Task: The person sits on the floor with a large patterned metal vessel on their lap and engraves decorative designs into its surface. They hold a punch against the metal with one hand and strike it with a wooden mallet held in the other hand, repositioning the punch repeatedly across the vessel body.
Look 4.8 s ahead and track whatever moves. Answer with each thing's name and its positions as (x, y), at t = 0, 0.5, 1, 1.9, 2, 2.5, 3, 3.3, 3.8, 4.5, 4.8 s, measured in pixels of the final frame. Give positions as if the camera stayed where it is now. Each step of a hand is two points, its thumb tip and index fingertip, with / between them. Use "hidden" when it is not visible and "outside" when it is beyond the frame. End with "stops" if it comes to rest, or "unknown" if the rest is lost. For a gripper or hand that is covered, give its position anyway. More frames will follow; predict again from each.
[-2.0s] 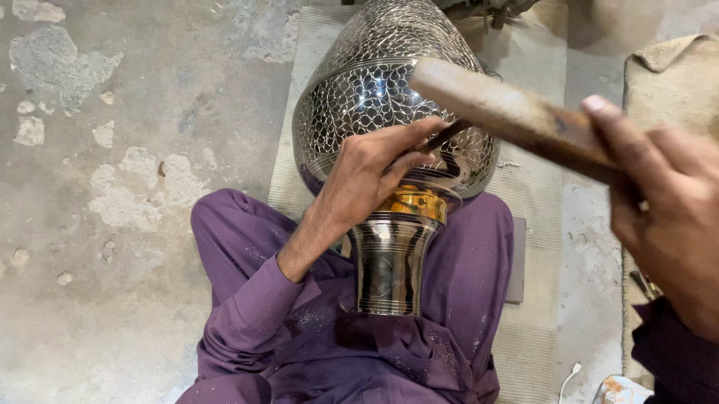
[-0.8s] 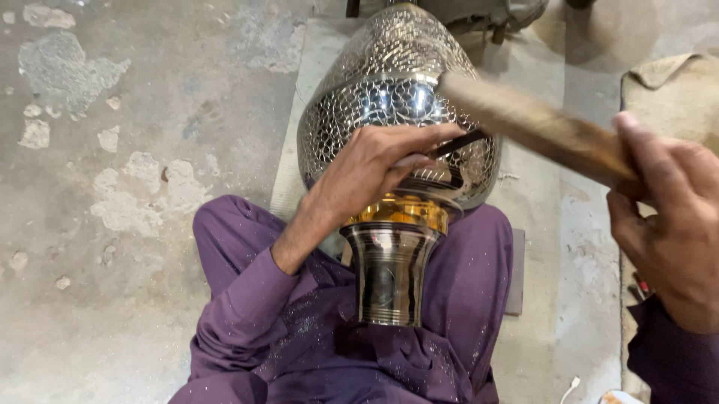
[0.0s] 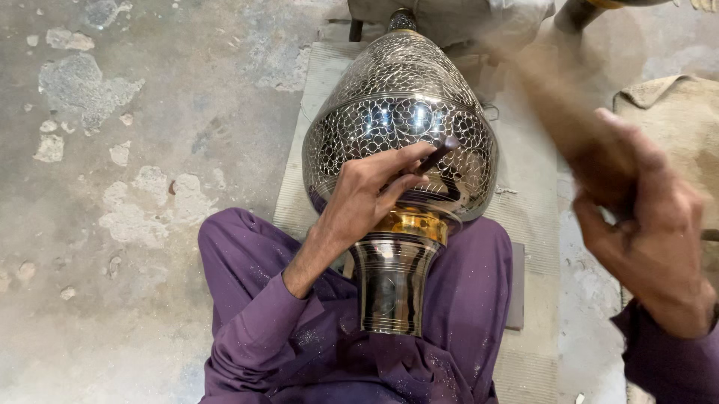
dark metal punch: (434, 159) (436, 162) (444, 155) (425, 161) (426, 158) (428, 161) (443, 152) (438, 156) (424, 156) (418, 166) (428, 147)
wooden stick mallet: (567, 132) (565, 146) (559, 143) (504, 147) (527, 135) (558, 142) (535, 143) (532, 138) (517, 131) (506, 156) (547, 140)
left hand: (417, 178)/(431, 145) (419, 183)/(431, 148) (423, 175)/(447, 142) (415, 176)/(425, 143) (413, 177)/(424, 142) (415, 179)/(426, 146) (423, 176)/(441, 141) (422, 173)/(438, 140) (411, 178)/(420, 145) (413, 182)/(421, 147) (418, 171)/(427, 133)
right hand: (586, 180)/(616, 111) (594, 209)/(620, 145) (590, 193)/(607, 147) (593, 182)/(576, 135) (597, 168)/(595, 108) (606, 191)/(605, 125) (607, 184)/(596, 138) (619, 182)/(609, 126) (600, 162)/(587, 103) (608, 180)/(576, 122) (616, 186)/(603, 117)

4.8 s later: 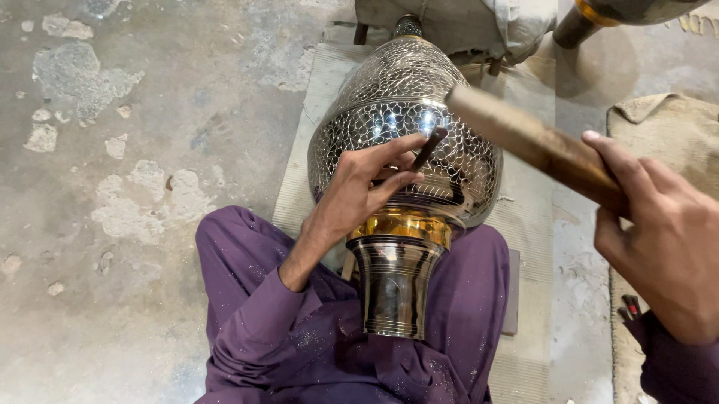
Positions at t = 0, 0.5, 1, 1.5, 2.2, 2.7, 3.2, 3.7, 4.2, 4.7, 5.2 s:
dark metal punch: (426, 153) (440, 165) (422, 165) (415, 167) (422, 155) (424, 162) (412, 166) (407, 169) (412, 158) (426, 166) (410, 165)
wooden stick mallet: (541, 150) (591, 135) (511, 147) (486, 147) (525, 143) (510, 137) (488, 135) (468, 140) (525, 145) (580, 89) (561, 91)
left hand: (414, 177)/(425, 139) (418, 181)/(440, 152) (413, 181)/(424, 146) (408, 183)/(415, 151) (411, 178)/(420, 144) (410, 182)/(425, 149) (405, 183)/(411, 150) (402, 185)/(405, 157) (405, 176)/(411, 145) (411, 184)/(425, 155) (402, 182)/(409, 151)
right hand: (607, 197)/(597, 130) (602, 204)/(618, 133) (591, 185)/(567, 127) (584, 180)/(556, 123) (604, 190)/(581, 128) (612, 172)/(601, 118) (586, 160)/(563, 103) (572, 162)/(545, 105) (610, 182)/(593, 123) (600, 179)/(621, 115) (577, 155)/(589, 86)

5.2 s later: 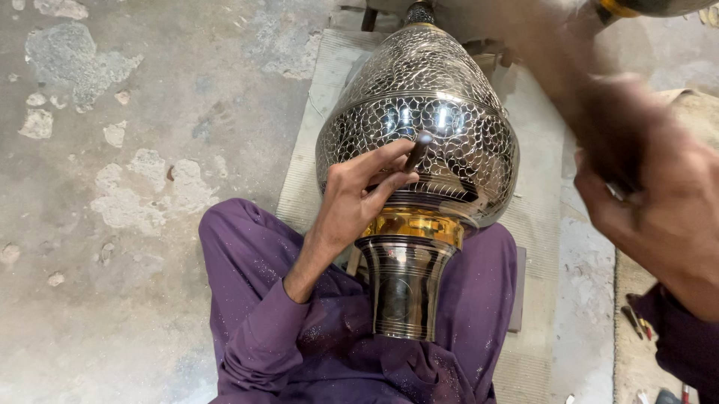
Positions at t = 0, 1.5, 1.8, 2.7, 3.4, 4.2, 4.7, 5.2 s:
dark metal punch: (415, 157) (420, 163) (417, 158) (405, 169) (410, 168) (387, 168) (357, 171) (321, 285)
wooden stick mallet: (573, 84) (485, 140) (477, 123) (479, 152) (478, 142) (446, 137) (489, 163) (450, 337)
left hand: (406, 174)/(414, 143) (410, 178)/(421, 148) (405, 179)/(415, 146) (405, 183)/(407, 157) (403, 179)/(410, 157) (388, 183)/(384, 154) (370, 177)/(361, 156) (327, 271)/(328, 276)
right hand: (586, 151)/(603, 80) (589, 176)/(560, 116) (573, 157)/(552, 101) (584, 177)/(545, 124) (593, 158)/(567, 96) (570, 152)/(525, 99) (599, 209)/(575, 159) (444, 363)/(447, 344)

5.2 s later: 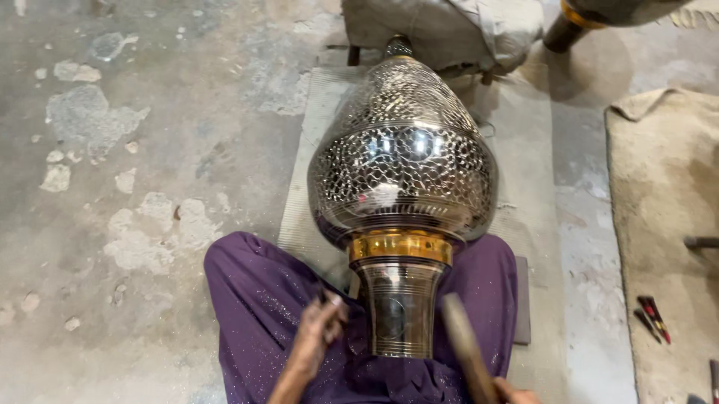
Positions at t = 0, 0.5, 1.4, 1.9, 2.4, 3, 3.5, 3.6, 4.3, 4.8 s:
large engraved metal vessel: (402, 185) (401, 186) (435, 192) (412, 188) (407, 190) (401, 191) (403, 200) (402, 201) (392, 195) (392, 195)
dark metal punch: (333, 312) hidden hidden (330, 344) hidden hidden hidden hidden (297, 276) (349, 164)
wooden stick mallet: (470, 357) (409, 369) hidden hidden hidden hidden hidden hidden (412, 388) (395, 377)
left hand: (338, 297)/(339, 302) (373, 315)/(391, 330) (407, 368)/(373, 315) (346, 347)/(347, 327) (341, 374)/(338, 335) (343, 358)/(338, 338) (361, 358)/(355, 362) (380, 399)/(348, 379) (287, 282)/(305, 273) (360, 182)/(350, 143)
right hand: (466, 385)/(468, 365) (427, 301)/(405, 295) (450, 323)/(391, 305) (397, 327)/(376, 309) (406, 340)/(390, 316) (393, 341)/(386, 315) (423, 354)/(389, 324) (420, 355)/(386, 326) (413, 369)/(415, 349) (394, 365)/(409, 350)

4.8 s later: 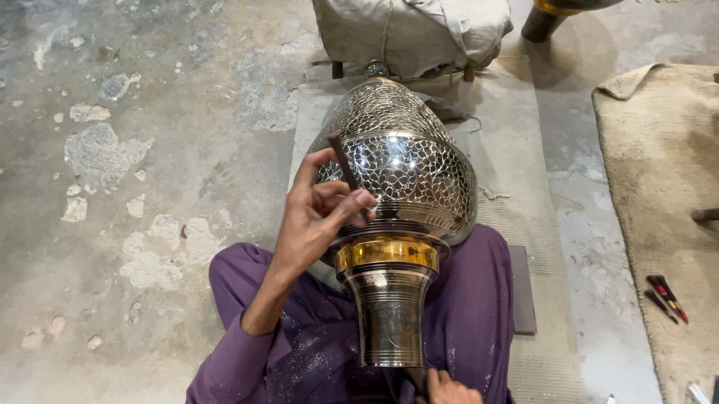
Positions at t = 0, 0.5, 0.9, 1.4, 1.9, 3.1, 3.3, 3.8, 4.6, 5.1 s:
dark metal punch: (347, 173) (401, 171) (442, 181) (456, 191) (459, 197) (451, 199) (450, 200) (448, 189) stops
wooden stick mallet: (418, 383) (546, 390) (618, 267) (589, 194) (584, 173) (514, 178) (501, 187) (525, 183) (604, 149) (625, 142)
left hand: (360, 188)/(347, 153) (405, 198)/(398, 138) (429, 204)/(448, 165) (433, 215)/(460, 177) (434, 218)/(462, 187) (426, 218)/(448, 185) (424, 219)/(445, 188) (426, 214)/(446, 176) stops
right hand: (416, 371)/(430, 354) (602, 391)/(588, 366) (563, 294)/(577, 293) (519, 267)/(531, 276) (537, 254)/(559, 240) (548, 248)/(571, 221) (546, 256)/(562, 232) (545, 249)/(571, 206) (562, 224)/(595, 198) (559, 220)/(592, 193)

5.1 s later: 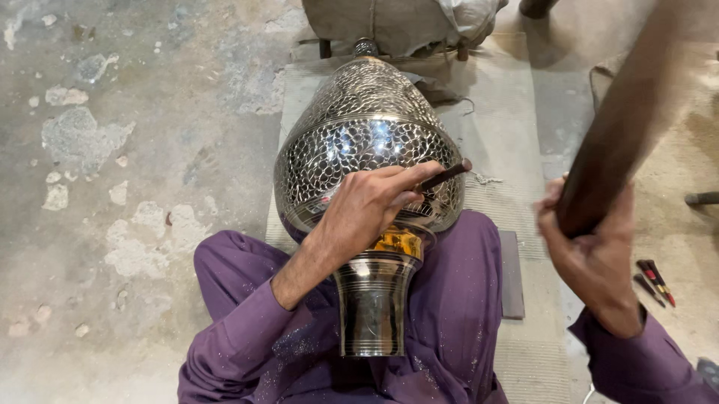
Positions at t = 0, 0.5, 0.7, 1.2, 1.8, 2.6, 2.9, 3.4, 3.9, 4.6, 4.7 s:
wooden stick mallet: (620, 123) (601, 136) (550, 143) (529, 159) (500, 158) (505, 148) (555, 139) (528, 147) (504, 153) (577, 146) (505, 142)
right hand: (551, 203)/(585, 176) (558, 200)/(591, 174) (561, 207)/(589, 176) (544, 227)/(575, 175) (556, 208)/(559, 163) (565, 189)/(564, 144) (567, 188)/(596, 143) (560, 206)/(583, 151) (575, 200)/(573, 156) (567, 206)/(569, 144) (578, 181)/(574, 139)

